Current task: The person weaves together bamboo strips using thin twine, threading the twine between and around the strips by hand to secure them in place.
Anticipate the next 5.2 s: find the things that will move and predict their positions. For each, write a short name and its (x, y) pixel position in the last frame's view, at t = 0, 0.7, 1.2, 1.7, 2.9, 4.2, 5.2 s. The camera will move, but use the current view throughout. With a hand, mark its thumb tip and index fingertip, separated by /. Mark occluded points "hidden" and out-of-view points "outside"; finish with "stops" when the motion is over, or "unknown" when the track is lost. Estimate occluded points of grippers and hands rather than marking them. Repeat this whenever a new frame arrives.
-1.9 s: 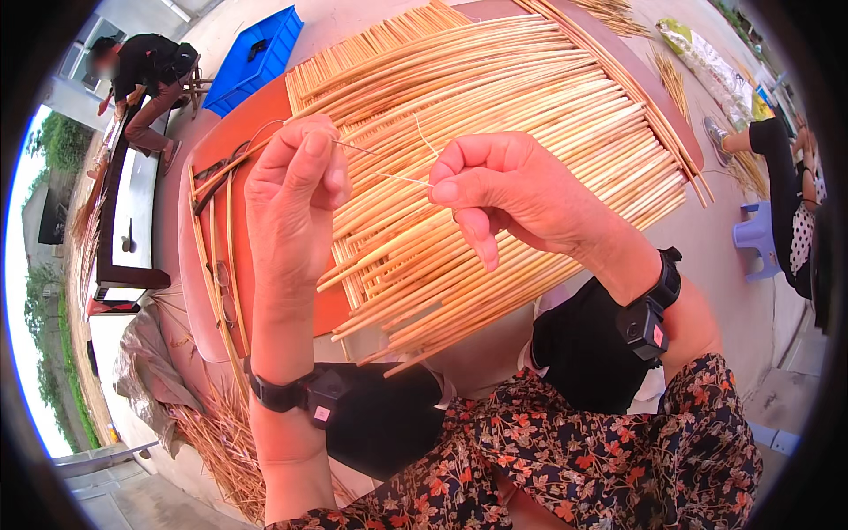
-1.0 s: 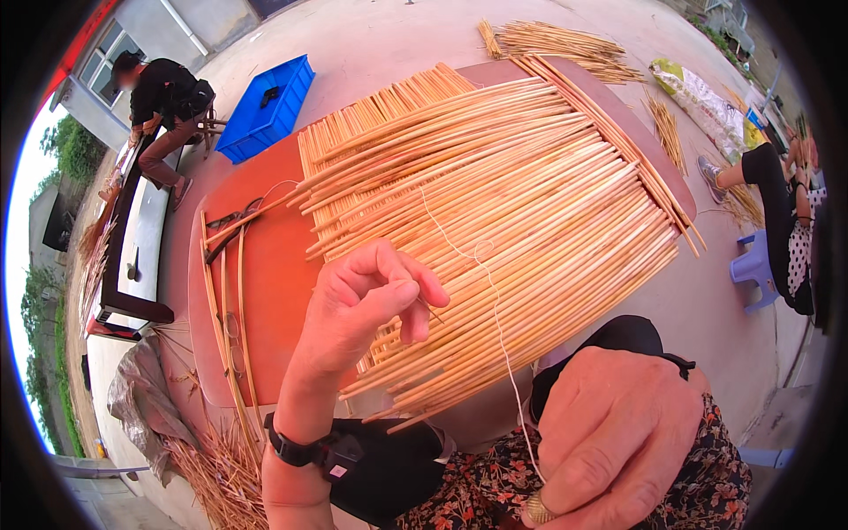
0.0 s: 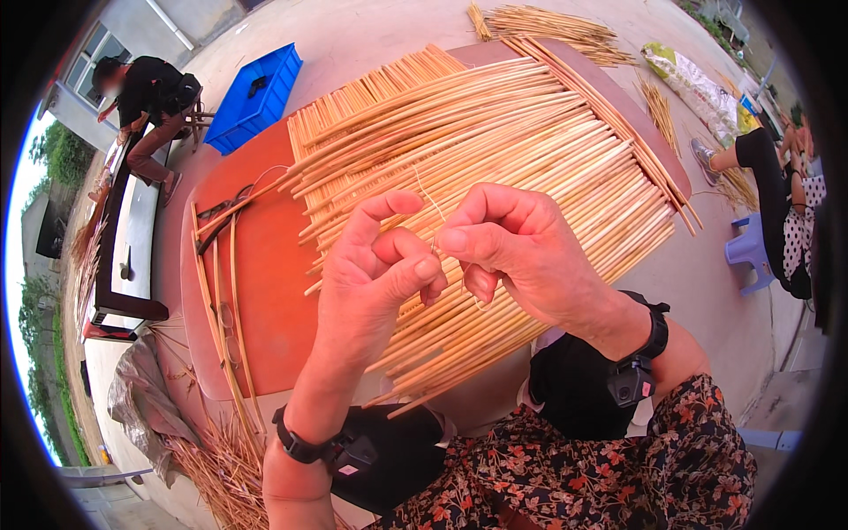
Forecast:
metal sewing needle: (444, 288) (445, 299) (440, 313) (456, 276) (431, 254) (430, 238) (433, 243)
left hand: (432, 258)/(412, 198) (434, 288)/(424, 220) (429, 280)/(420, 262) (401, 244)/(407, 237) (405, 242)/(407, 241) (419, 253)/(431, 242) (425, 258)/(435, 242)
right hand: (451, 234)/(450, 251) (445, 259)/(442, 271) (438, 266)/(439, 277) (452, 233)/(448, 242) (463, 229)/(463, 235) (453, 249)/(466, 252) (452, 259)/(463, 252)

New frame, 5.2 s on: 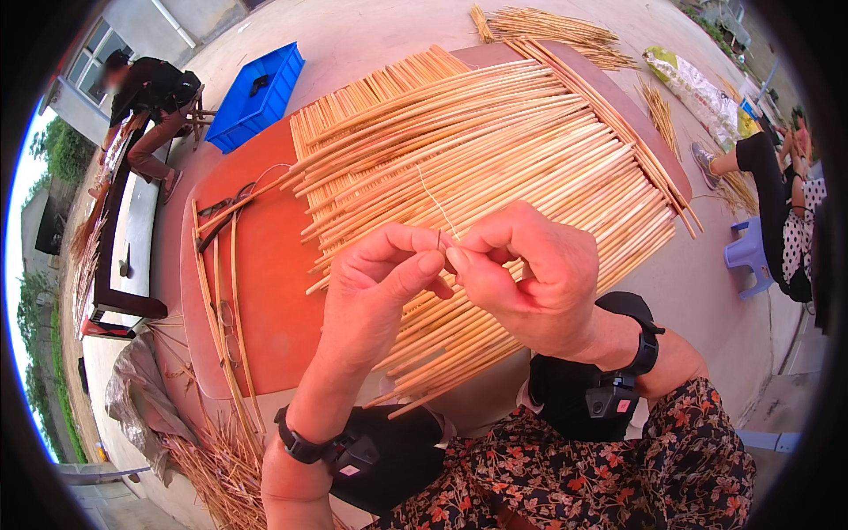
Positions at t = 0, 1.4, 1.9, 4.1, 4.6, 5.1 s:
thin white twine: (448, 223) (444, 217) (442, 213) (440, 200) (438, 208) (437, 220)
metal sewing needle: (439, 242) hidden hidden (428, 274) (428, 282) (432, 297)
left hand: (430, 257)/(440, 242) (431, 261)/(440, 247) (431, 258)/(436, 245) outside (304, 283)/(326, 285) (427, 271)/(428, 235)
right hand: (458, 258)/(470, 252) (453, 250)/(456, 243) (444, 254)/(450, 241) (428, 255)/(435, 252) (428, 262)/(436, 262) (437, 272)/(436, 273)

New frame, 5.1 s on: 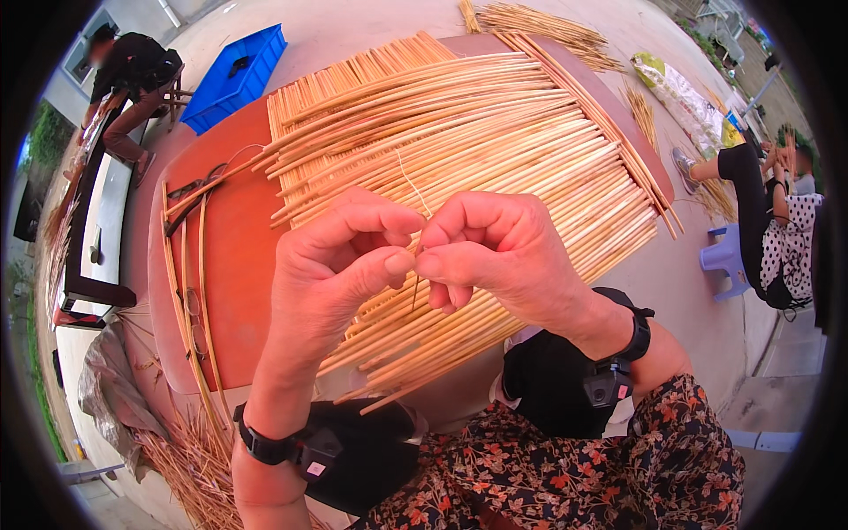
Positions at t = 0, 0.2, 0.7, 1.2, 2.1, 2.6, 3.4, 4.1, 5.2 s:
thin white twine: (423, 203) (423, 205) (420, 211) (407, 263) (436, 238) (457, 169) (461, 202) stops
metal sewing needle: (415, 288) (416, 300) (416, 316) (426, 325) (547, 194) hidden hidden hidden hidden
long bamboo strip: hidden hidden hidden hidden (443, 114) (421, 115) (412, 121) (427, 115) (415, 125)
left hand: (409, 258)/(412, 219) (407, 260)/(414, 231) (383, 240)/(398, 224) (363, 229)/(373, 216) (394, 254)/(395, 259) (353, 157)/(352, 151) (364, 166)/(362, 158) (346, 170)/(347, 164) (385, 163)/(366, 163)
right hand: (421, 259)/(419, 261) (424, 268)/(420, 272) (416, 279)/(419, 283) (414, 300)/(418, 293) (602, 171)/(577, 164) (477, 248)/(481, 245) (481, 138)/(488, 134) stops

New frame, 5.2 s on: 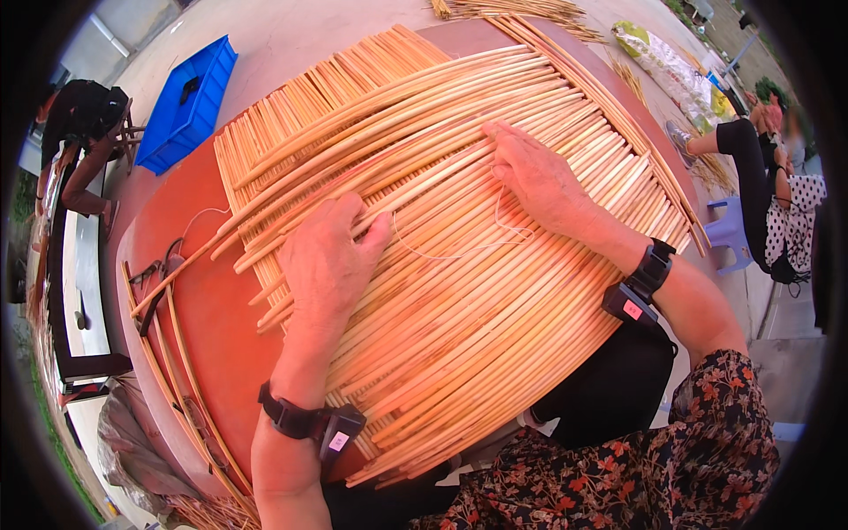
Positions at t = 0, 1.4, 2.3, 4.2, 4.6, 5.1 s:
thin white twine: (480, 246) (418, 351) (421, 324) (421, 330) (418, 324) (417, 323)
long bamboo strip: (427, 180) (414, 193) stops
right hand: (498, 165)/(498, 151) (426, 482)/(439, 481) (423, 229)/(424, 235) (424, 236)/(423, 242) (426, 235)/(419, 244) (418, 227)/(413, 237)

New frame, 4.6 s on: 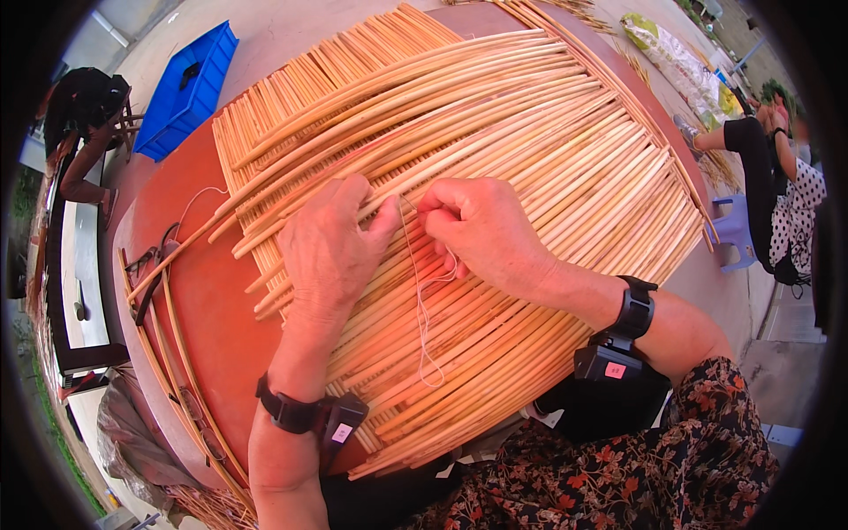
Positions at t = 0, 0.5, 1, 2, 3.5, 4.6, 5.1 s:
thin white twine: (424, 311) (423, 310) (423, 312) (425, 301) (422, 280) (402, 279) (402, 282)
metal sewing needle: (411, 209) (410, 208) (409, 208) (412, 197) (410, 187) (414, 176) (419, 188)
long bamboo strip: (429, 170) (430, 169) (432, 170) (440, 162) (448, 156) (445, 146) (443, 156)
left hand: (389, 203)/(362, 201) (391, 204)/(363, 202) (394, 205)/(365, 206) (400, 199)/(373, 196) (397, 193)/(378, 182) (401, 190)/(384, 180) (405, 192)/(388, 183)
right hand: (433, 219)/(426, 227) (426, 209)/(419, 220) (424, 203)/(424, 213) (426, 191)/(427, 197) (419, 179)/(419, 191) (417, 157)/(424, 178) (428, 179)/(425, 187)

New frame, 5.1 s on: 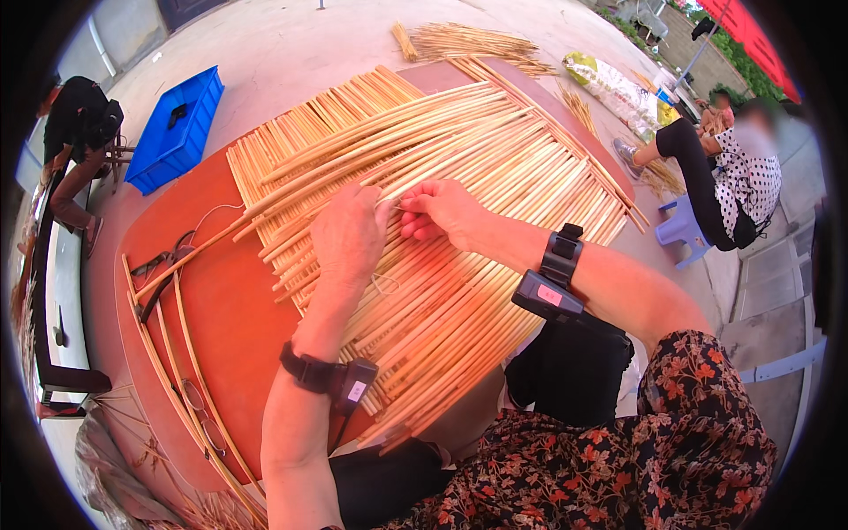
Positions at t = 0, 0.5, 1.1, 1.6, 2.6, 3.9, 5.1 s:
thin white twine: (386, 281) (383, 284) (388, 283) (387, 284) (384, 285) (467, 118) (395, 192)
right hand: (403, 199)/(401, 205) (403, 201)/(399, 205) (395, 176)/(400, 195) (396, 180)/(398, 196) (380, 186)/(390, 185) (537, 22)/(538, 30) (410, 200)/(419, 202)

